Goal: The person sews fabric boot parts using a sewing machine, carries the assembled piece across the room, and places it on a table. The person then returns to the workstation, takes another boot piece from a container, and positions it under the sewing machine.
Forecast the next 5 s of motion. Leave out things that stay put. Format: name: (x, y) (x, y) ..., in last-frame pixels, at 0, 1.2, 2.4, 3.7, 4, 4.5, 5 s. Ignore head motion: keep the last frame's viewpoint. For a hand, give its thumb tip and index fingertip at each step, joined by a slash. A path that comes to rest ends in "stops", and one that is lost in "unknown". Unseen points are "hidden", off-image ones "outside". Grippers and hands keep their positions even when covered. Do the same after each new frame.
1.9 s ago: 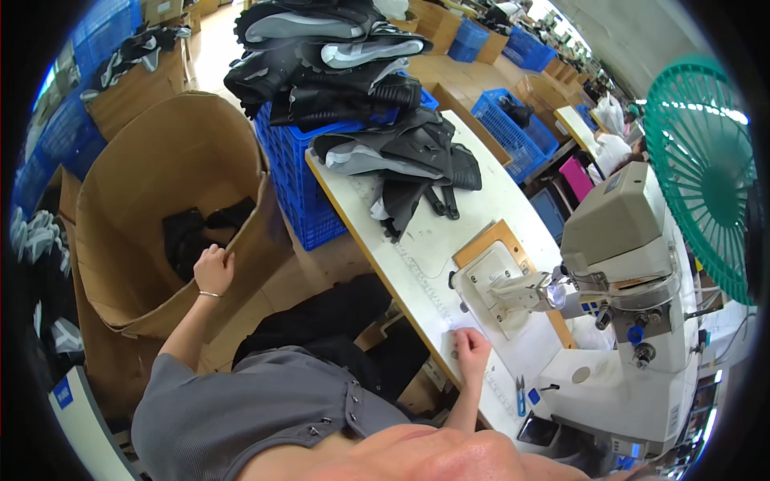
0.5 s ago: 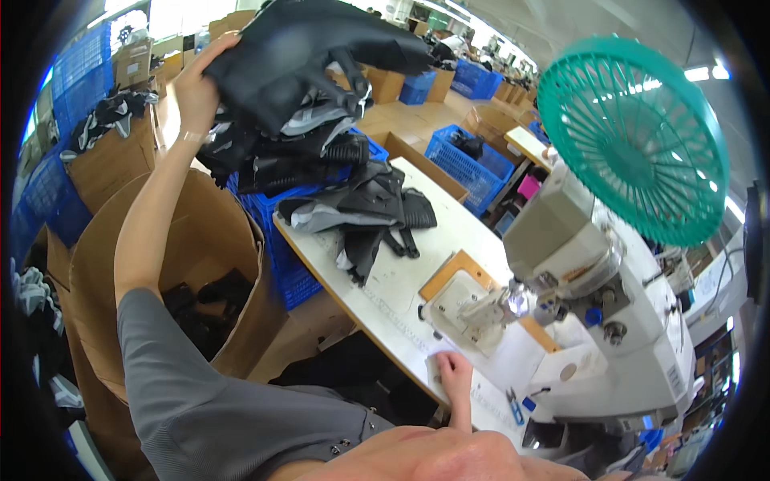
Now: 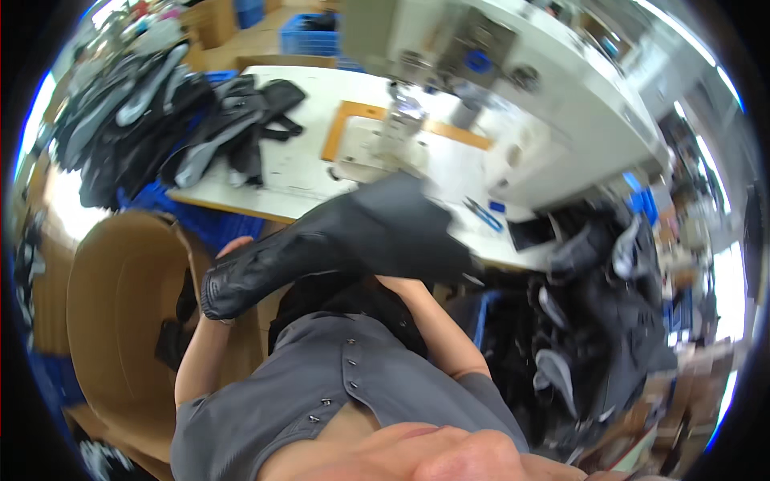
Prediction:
black boot upper with straps: (343, 240) (369, 228) (404, 224) (422, 212) (425, 203) (423, 206) (423, 212)
left hand: (248, 261)/(255, 244) (357, 232)/(366, 224) (381, 209)/(385, 218) (361, 215)/(381, 217) (384, 227)/(377, 182) (385, 226)/(390, 200) (387, 219)/(395, 195)
right hand: (361, 251)/(364, 230) (376, 236)/(386, 227) (473, 247)/(494, 231) (484, 225)/(506, 212) (482, 229)/(509, 217) (483, 232)/(510, 221) (483, 229)/(505, 217)

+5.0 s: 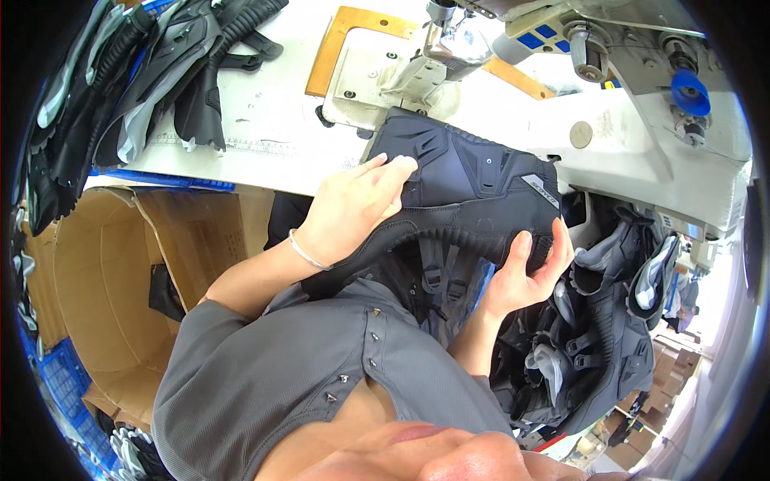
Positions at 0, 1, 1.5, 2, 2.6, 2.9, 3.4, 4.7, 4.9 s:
black boot upper with straps: (448, 192) (442, 190) (429, 180) (430, 177) (428, 174) (428, 172) (428, 169) (421, 173) (421, 170)
left hand: (394, 192)/(409, 163) (390, 199)/(398, 158) (371, 183)/(384, 175) (380, 188)/(390, 180) (390, 189)/(398, 182) (389, 187)/(399, 183) (359, 162)/(390, 177) (382, 189)/(386, 179) (373, 194)/(381, 185)
right hand: (524, 231)/(556, 221) (528, 227)/(556, 221) (520, 206)/(545, 196) (509, 202)/(532, 191) (404, 223)/(414, 210) (397, 214)/(407, 210) (400, 206)/(408, 212) (570, 190)/(599, 181) (690, 236)/(695, 235)

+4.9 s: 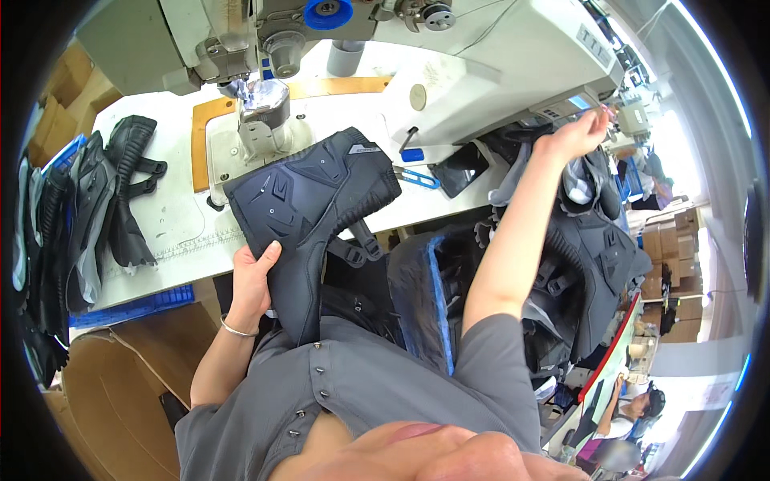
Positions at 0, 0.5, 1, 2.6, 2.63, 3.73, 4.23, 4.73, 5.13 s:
black boot upper with straps: (307, 204) (329, 222) (331, 246) (276, 139) (276, 140) (273, 139) (270, 136) stops
left hand: (278, 242)/(283, 232) (289, 233)/(301, 226) (304, 242)/(308, 239) (228, 122)/(242, 125) (229, 123)/(243, 126) (231, 116)/(240, 87) stops
right hand: (593, 114)/(600, 111) (634, 89)/(622, 83) (329, 183)/(308, 176) (380, 64)/(402, 86) (379, 65)/(402, 87) (373, 79)/(390, 78) (375, 83)/(383, 68) (374, 76)/(394, 79) (370, 81)/(388, 80)

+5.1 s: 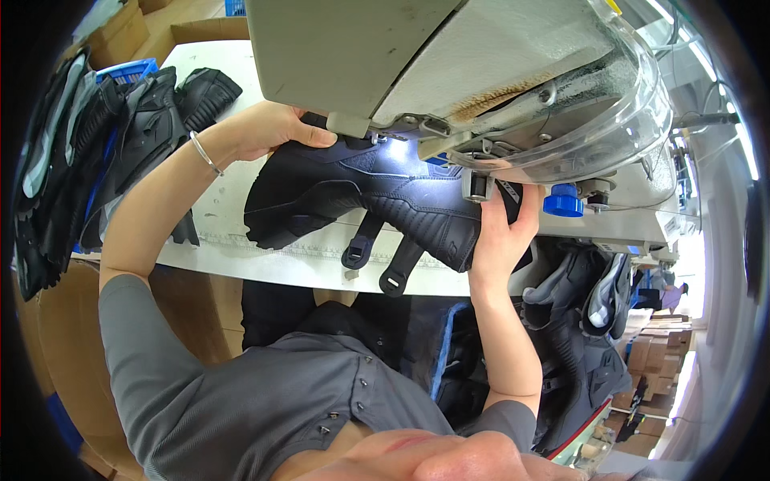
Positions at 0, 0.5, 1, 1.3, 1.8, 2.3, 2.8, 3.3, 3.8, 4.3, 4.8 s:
left hand: (330, 143)/(344, 113) (333, 140)/(344, 112) (334, 138)/(343, 129) (327, 134)/(334, 140) (338, 154)/(336, 154) (337, 158)/(329, 165) (349, 173)/(340, 192) (353, 170)/(350, 183) (338, 160)/(352, 180) (351, 174)/(353, 181) (355, 169)/(355, 179)
right hand: (488, 184)/(502, 189) (502, 175)/(504, 157) (527, 185)/(523, 173) (437, 225)/(426, 193) (431, 181)/(411, 162) (443, 187)/(430, 148) (456, 179)/(463, 170) (480, 175)/(481, 160) (415, 179)/(403, 171) (397, 171)/(391, 175) (399, 167)/(399, 159)

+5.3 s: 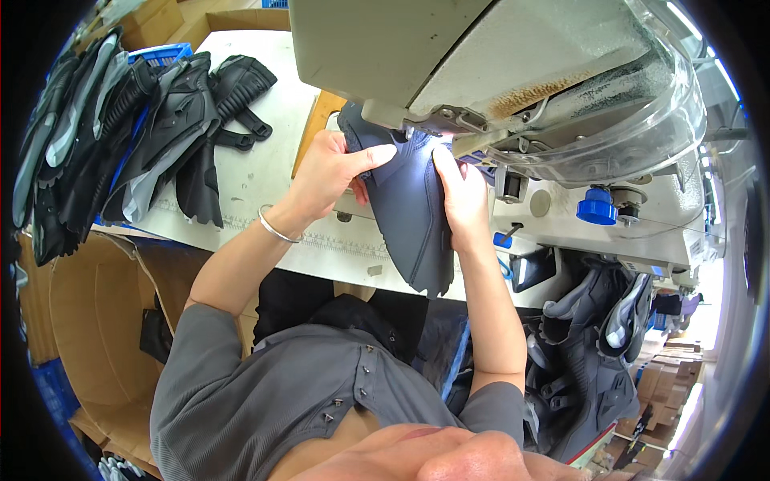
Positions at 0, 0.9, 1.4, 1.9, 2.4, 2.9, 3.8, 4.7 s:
black boot upper with straps: (407, 180) (412, 176) (422, 172) (418, 161) (405, 150) (404, 152) (408, 147) (408, 141)
left hand: (388, 151)/(388, 162) (389, 131)/(394, 139) (386, 135)/(398, 136) (384, 133)/(390, 154) (381, 136)/(385, 143) (359, 128)/(365, 135) (356, 116)/(365, 121) (358, 141)/(356, 164)
right hand: (439, 152)/(431, 156) (446, 139)/(437, 145) (449, 136)/(444, 136) (452, 179)/(472, 163) (457, 186)/(445, 166) (453, 190)/(447, 163) (465, 183)/(451, 155) (454, 170)/(458, 160)

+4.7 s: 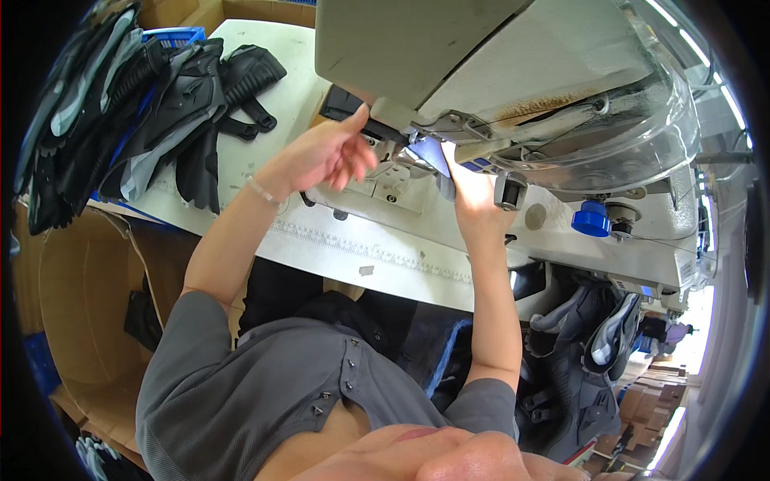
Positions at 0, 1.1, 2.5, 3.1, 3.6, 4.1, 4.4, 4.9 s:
black boot upper with straps: (415, 144) (345, 208) (394, 222) (398, 213) (394, 214) (374, 222) (359, 209) (356, 206)
left hand: (366, 139)/(362, 162) (304, 253)/(319, 197) (384, 360)/(400, 309) (377, 355)/(394, 299) (346, 343)/(375, 288) (285, 335)/(313, 265) (340, 311)/(357, 286) (332, 298)/(357, 282)
right hand: (457, 177)/(462, 168) (418, 195)/(411, 198) (448, 161)/(453, 155) (448, 155)/(455, 146) (452, 160)/(461, 150) (442, 186)/(445, 178) stops

